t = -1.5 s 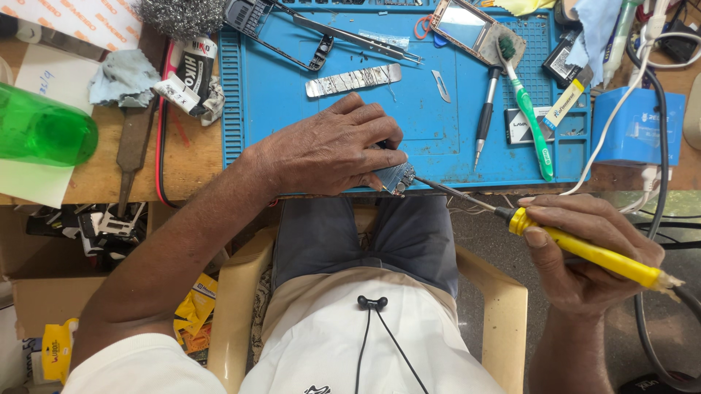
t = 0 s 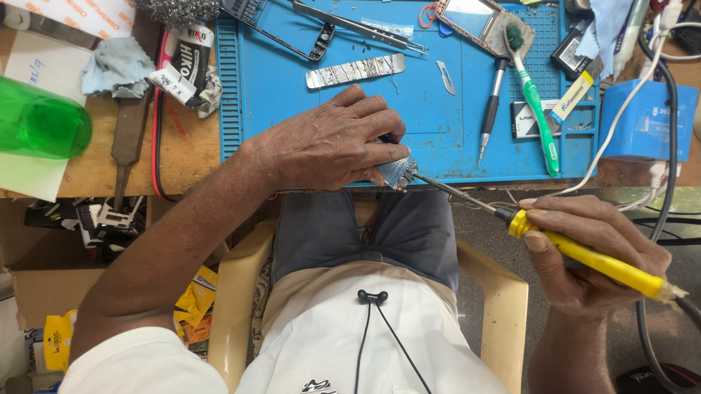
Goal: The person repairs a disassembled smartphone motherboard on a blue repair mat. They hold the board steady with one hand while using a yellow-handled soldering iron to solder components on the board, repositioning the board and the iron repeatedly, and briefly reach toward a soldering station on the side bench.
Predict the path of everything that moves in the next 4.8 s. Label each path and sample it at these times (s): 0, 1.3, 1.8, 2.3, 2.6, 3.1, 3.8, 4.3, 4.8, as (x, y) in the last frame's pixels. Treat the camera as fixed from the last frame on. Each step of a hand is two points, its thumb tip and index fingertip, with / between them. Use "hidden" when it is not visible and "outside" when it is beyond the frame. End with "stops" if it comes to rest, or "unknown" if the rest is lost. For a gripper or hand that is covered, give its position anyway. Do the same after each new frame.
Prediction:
blue phone motherboard: (392, 170) (390, 170) (385, 151) stops
yellow-handled soldering iron: (550, 235) (551, 234) (598, 230) (639, 227) (651, 211) (640, 229) (645, 220) (621, 211) (619, 210)
left hand: (380, 185)/(403, 158) (376, 187)/(400, 160) (360, 294)/(367, 280) (335, 276)/(337, 261) (141, 289)/(139, 267) unknown

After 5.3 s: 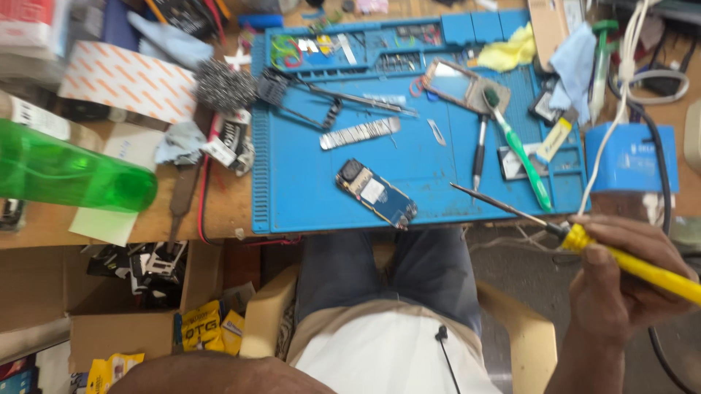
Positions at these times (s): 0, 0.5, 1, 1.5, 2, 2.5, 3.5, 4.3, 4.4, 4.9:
blue phone motherboard: (376, 194) (376, 194) (376, 194) (391, 215) (397, 224) stops
yellow-handled soldering iron: (592, 244) (583, 248) (581, 255) (586, 273) (547, 276) (541, 276) (530, 279) stops
right hand: (591, 245)/(598, 237) (577, 245)/(586, 236) (571, 251)/(581, 240) (571, 267)/(577, 252) (534, 262)/(541, 250) (524, 260)/(532, 250) (514, 263)/(520, 255) stops

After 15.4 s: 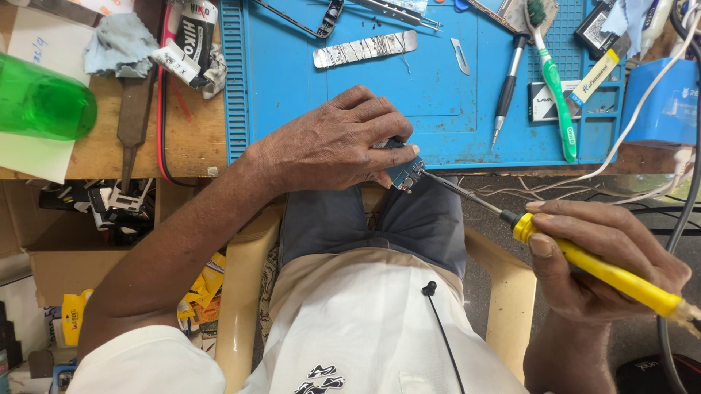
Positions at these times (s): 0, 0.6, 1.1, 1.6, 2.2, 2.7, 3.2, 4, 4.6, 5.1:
blue phone motherboard: (401, 170) (399, 169) (400, 169) (401, 170) (401, 171) (400, 172) (399, 172) (400, 164) (425, 82) (419, 74)
yellow-handled soldering iron: (552, 242) (549, 242) (549, 244) (548, 246) (555, 252) (555, 254) (547, 253) (592, 249) (642, 182) (579, 157)
left hand: (384, 188)/(414, 154) (382, 187)/(412, 152) (381, 187)/(412, 152) (383, 188)/(413, 154) (382, 189)/(414, 155) (383, 189)/(414, 155) (382, 191)/(412, 157) (385, 184)/(416, 148) (409, 100)/(442, 73) (402, 88)/(435, 69)
right hand: (539, 226)/(550, 216) (535, 221)/(546, 214) (535, 224)/(546, 216) (533, 225)/(545, 217) (541, 231)/(553, 224) (539, 232)/(551, 222) (533, 231)/(545, 224) (581, 228)/(592, 221) (624, 179)/(645, 162) (567, 154)/(588, 134)

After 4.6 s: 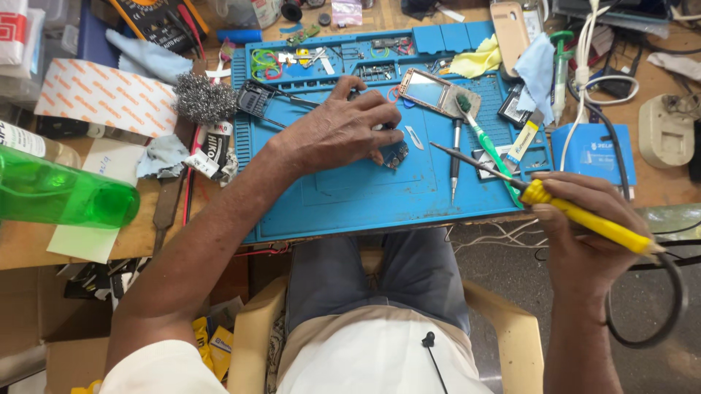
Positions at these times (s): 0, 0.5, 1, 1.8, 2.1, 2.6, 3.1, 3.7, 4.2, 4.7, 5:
blue phone motherboard: (387, 148) (382, 143) (385, 143) (384, 125) (371, 129) (368, 125) stops
yellow-handled soldering iron: (551, 200) (503, 188) (527, 188) (543, 213) (503, 208) (470, 189) stops
left hand: (376, 162)/(398, 140) (370, 154)/(394, 138) (372, 151)/(399, 121) (396, 98)/(384, 87) (387, 108)/(375, 97) stops
right hand: (536, 199)/(550, 186) (493, 187)/(505, 171) (528, 194)/(539, 176) (546, 218)/(557, 203) (498, 204)/(509, 192) (460, 186)/(469, 178) stops

